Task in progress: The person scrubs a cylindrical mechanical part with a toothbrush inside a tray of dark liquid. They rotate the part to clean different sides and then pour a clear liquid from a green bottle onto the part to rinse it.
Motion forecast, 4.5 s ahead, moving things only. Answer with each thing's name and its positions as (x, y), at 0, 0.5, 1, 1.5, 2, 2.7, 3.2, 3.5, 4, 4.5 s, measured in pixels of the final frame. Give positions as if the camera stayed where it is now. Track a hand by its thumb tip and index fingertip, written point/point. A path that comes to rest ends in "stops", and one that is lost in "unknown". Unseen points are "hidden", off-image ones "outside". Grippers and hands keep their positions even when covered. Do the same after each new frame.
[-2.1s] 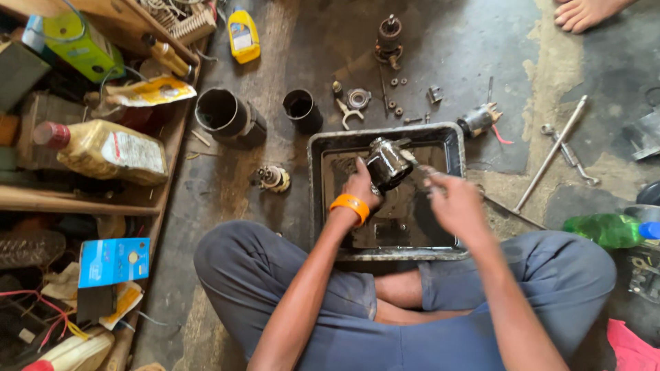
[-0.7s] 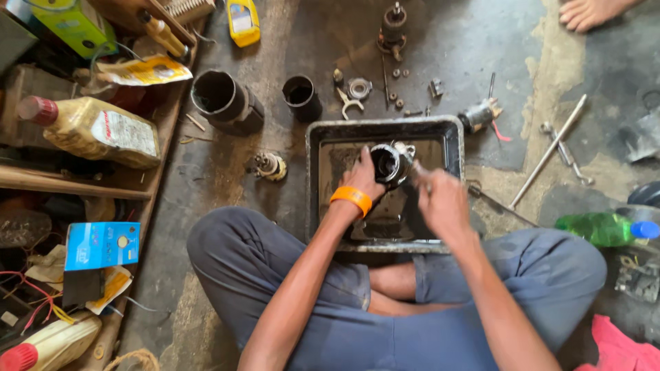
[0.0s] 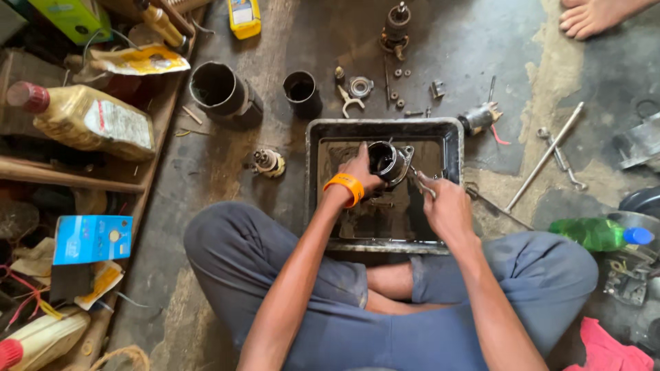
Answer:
cylindrical metal motor housing: (388, 163) (391, 178) (390, 166) (388, 166) (392, 166) (400, 174) (394, 171) (390, 168) stops
toothbrush: (422, 183) (422, 196) (416, 173) (406, 182) (403, 189) (408, 207) (408, 197) (408, 219) (414, 191) (415, 187)
left hand: (381, 185)/(360, 147) (376, 188)/(361, 149) (373, 168)/(362, 148) (370, 161)/(365, 161) (381, 166)/(368, 166) (388, 188)/(377, 167) (375, 167)/(360, 159) (370, 156)/(350, 143) (373, 158)/(362, 160) (372, 160)/(359, 158)
right hand: (432, 196)/(428, 185) (421, 194)/(419, 182) (421, 195)/(416, 182) (410, 201)/(403, 186) (414, 205)/(408, 197) (408, 226)/(404, 225) (416, 218)/(409, 205) (415, 227)/(412, 215) (417, 199)/(416, 194) (427, 193)/(425, 179)

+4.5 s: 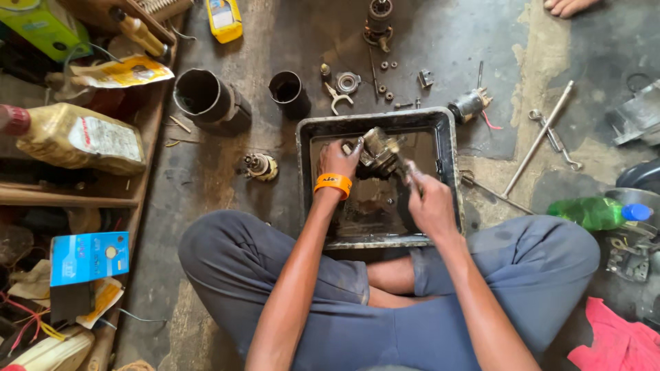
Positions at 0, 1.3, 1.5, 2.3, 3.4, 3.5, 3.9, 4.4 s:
cylindrical metal motor housing: (378, 153) (386, 146) (386, 135) (383, 151) (370, 151) (370, 144) (368, 144) (374, 153)
toothbrush: (407, 168) (420, 172) (412, 183) (401, 156) (399, 173) (398, 153) (395, 164) (404, 172)
left hand: (362, 143)/(349, 142) (369, 168)/(379, 133) (379, 162)/(375, 129) (378, 174)/(374, 133) (385, 164)/(362, 125) (379, 158)/(364, 127) (374, 155)/(367, 138) (369, 179)/(370, 139)
right hand: (419, 173)/(417, 158) (424, 185)/(424, 172) (419, 199)/(422, 175) (405, 173)/(401, 168) (402, 187)/(398, 179) (403, 183)/(399, 172) (403, 185)/(399, 175) (401, 176)/(394, 177)

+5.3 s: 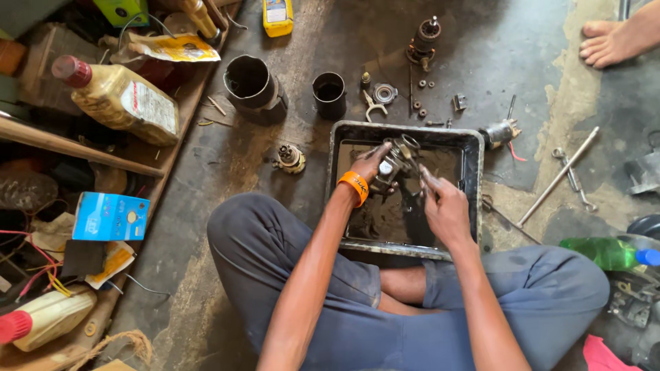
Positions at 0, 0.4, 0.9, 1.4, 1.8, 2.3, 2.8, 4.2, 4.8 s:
cylindrical metal motor housing: (395, 163) (378, 163) (384, 158) (381, 159) (380, 159) (381, 169) (382, 170) (404, 165) (408, 176)
toothbrush: (420, 172) (420, 183) (406, 176) (410, 178) (410, 184) (425, 186) (424, 194) (418, 194) (437, 175)
left hand: (386, 144)/(393, 149) (362, 141)/(366, 157) (378, 143)/(352, 153) (368, 142)/(347, 151) (376, 153)/(349, 152) (384, 178)/(358, 189) (369, 178)/(400, 165) (402, 188)/(387, 151) (401, 191)/(395, 159)
right hand: (427, 186)/(424, 179) (432, 198)/(427, 187) (412, 195)/(408, 186) (416, 194)/(413, 185) (418, 201)/(411, 193) (437, 201)/(432, 189) (436, 204)/(431, 191) (426, 209)/(421, 188) (440, 197)/(440, 185)

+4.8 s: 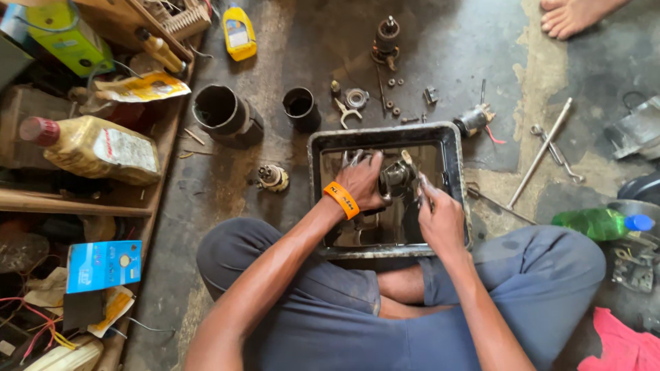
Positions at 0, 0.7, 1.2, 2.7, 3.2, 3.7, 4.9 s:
cylindrical metal motor housing: (391, 178) (382, 169) (359, 162) (352, 157) (363, 162) (371, 172) (371, 166)
toothbrush: (418, 175) (418, 172) (408, 193) (399, 202) (368, 213) (367, 216) (375, 209)
left hand: (386, 194)/(376, 164) (382, 189)/(364, 154) (360, 171)/(346, 147) (367, 160)/(341, 145) (375, 171)/(357, 152) (377, 181)/(367, 153) (379, 176)/(367, 149)
right hand: (424, 196)/(422, 185) (423, 198)/(422, 185) (417, 203)/(414, 192) (415, 217)/(406, 203) (369, 213)/(362, 208) (373, 222)/(367, 217) (385, 217)/(382, 214)

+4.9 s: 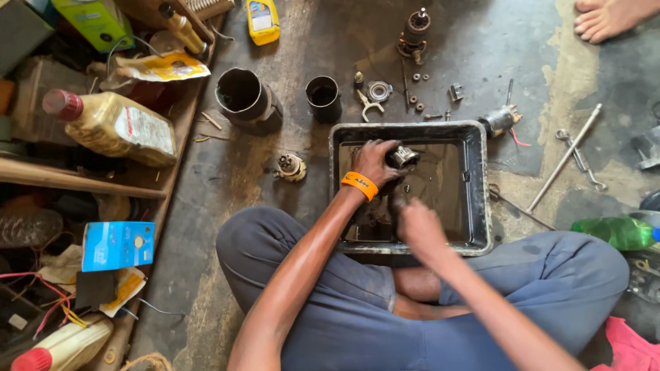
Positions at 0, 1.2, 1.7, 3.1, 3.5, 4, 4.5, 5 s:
cylindrical metal motor housing: (398, 160) (386, 189) (411, 180) (411, 175) (413, 176) (419, 174) stops
toothbrush: (398, 204) (442, 204) (428, 206) (437, 196) (434, 203) (443, 196) stops
left hand: (405, 170)/(396, 141) (385, 187)/(371, 161) (405, 201)/(406, 152) (413, 187)/(404, 152) (414, 186)/(404, 152) stops
right hand: (408, 212)/(404, 210) (460, 220)/(455, 214) (434, 218)/(433, 217) (445, 226)/(444, 229) (443, 224)/(438, 220) (442, 218)/(437, 216) (439, 207)/(432, 194) (452, 222)/(443, 215)

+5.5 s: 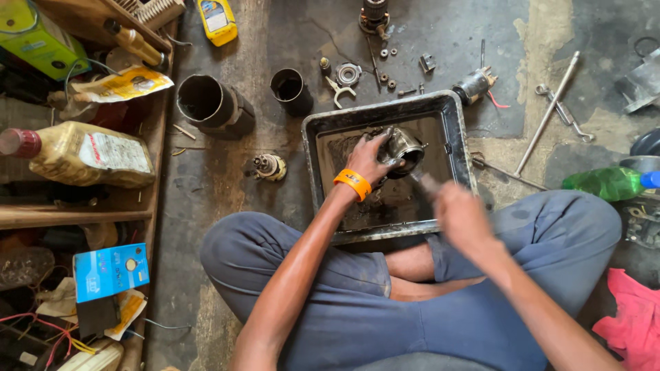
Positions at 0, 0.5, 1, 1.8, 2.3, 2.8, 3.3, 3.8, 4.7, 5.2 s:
toothbrush: (425, 181) (417, 178) (404, 181) (435, 169) (426, 184) (427, 171) (419, 170) (433, 201) (415, 166) (422, 175)
right hand: (444, 196)/(439, 190) (428, 191)/(421, 183) (419, 187)/(411, 179) (446, 197)/(435, 186) (455, 197)/(444, 186) (439, 191)/(431, 182) (415, 183)/(410, 171) (444, 211)/(439, 198) (420, 166)/(412, 165) (423, 183)/(423, 174)

